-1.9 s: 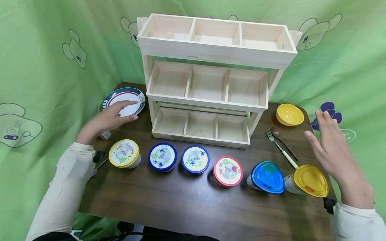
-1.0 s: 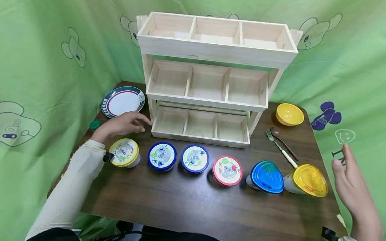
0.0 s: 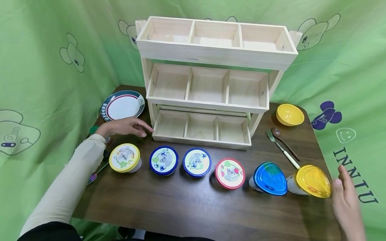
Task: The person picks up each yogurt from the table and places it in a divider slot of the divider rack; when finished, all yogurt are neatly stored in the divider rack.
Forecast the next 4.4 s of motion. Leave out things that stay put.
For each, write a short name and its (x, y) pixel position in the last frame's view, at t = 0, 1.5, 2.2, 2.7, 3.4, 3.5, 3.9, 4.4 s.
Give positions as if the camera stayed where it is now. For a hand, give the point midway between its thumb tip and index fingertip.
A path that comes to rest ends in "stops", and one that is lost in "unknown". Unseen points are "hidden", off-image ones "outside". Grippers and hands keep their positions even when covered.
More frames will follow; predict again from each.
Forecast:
yogurt cup with yellow triangular lid: (311, 182) (308, 180) (308, 181) (308, 177) (315, 153) (316, 148) (311, 140) (300, 130)
right hand: (346, 174) (318, 183) (317, 185) (319, 181) (326, 158) (327, 154) (322, 147) (311, 139)

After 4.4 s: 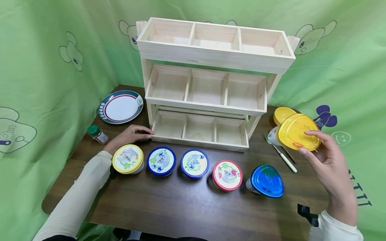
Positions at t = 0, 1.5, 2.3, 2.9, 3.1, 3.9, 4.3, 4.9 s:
yogurt cup with yellow triangular lid: (297, 133) (266, 101) (259, 89) (256, 91) (256, 91) (250, 91) stops
right hand: (308, 142) (276, 111) (268, 96) (265, 97) (264, 97) (258, 94) (258, 93) (285, 95)

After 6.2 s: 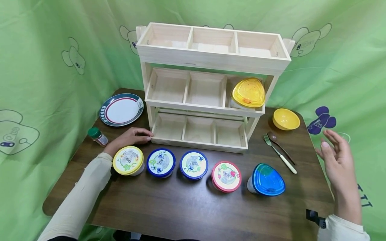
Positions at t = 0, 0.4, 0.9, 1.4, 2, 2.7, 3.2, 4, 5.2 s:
yogurt cup with blue triangular lid: (267, 180) (267, 180) (267, 180) (267, 180) (265, 181) (265, 179) (272, 166) (276, 138) (230, 125)
right hand: (331, 137) (312, 161) (296, 177) (285, 183) (276, 187) (276, 187) (282, 175) (288, 150) (242, 135)

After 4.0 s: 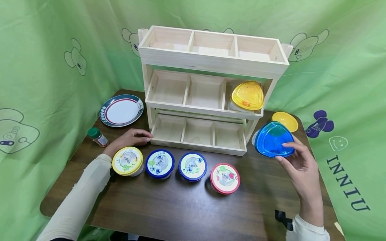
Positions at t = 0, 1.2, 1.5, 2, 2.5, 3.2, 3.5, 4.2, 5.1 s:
yogurt cup with blue triangular lid: (274, 140) (230, 125) (221, 120) (211, 109) (210, 99) (206, 89) (205, 88) (206, 90) (203, 91)
right hand: (286, 152) (241, 136) (231, 130) (223, 120) (220, 110) (215, 98) (213, 97) (213, 95) (208, 91)

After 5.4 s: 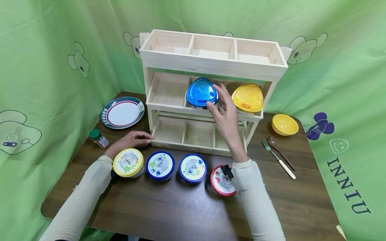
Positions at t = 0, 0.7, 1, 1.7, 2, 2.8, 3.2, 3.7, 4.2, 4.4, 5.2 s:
right hand: (213, 93) (233, 108) (242, 119) (274, 144) (274, 158) (246, 181) (236, 186) (231, 188) (230, 189) (229, 190) (237, 188)

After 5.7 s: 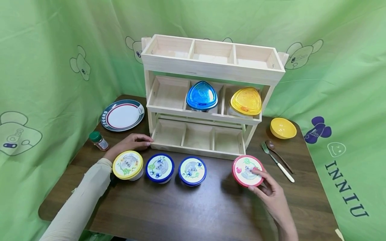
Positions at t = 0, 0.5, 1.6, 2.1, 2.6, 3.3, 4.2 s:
strawberry yogurt cup with round red-rimmed lid: (249, 171) (259, 157) (260, 139) (248, 134) (232, 132) (201, 133) (171, 123)
right hand: (254, 180) (265, 167) (267, 148) (255, 143) (240, 143) (211, 143) (180, 133)

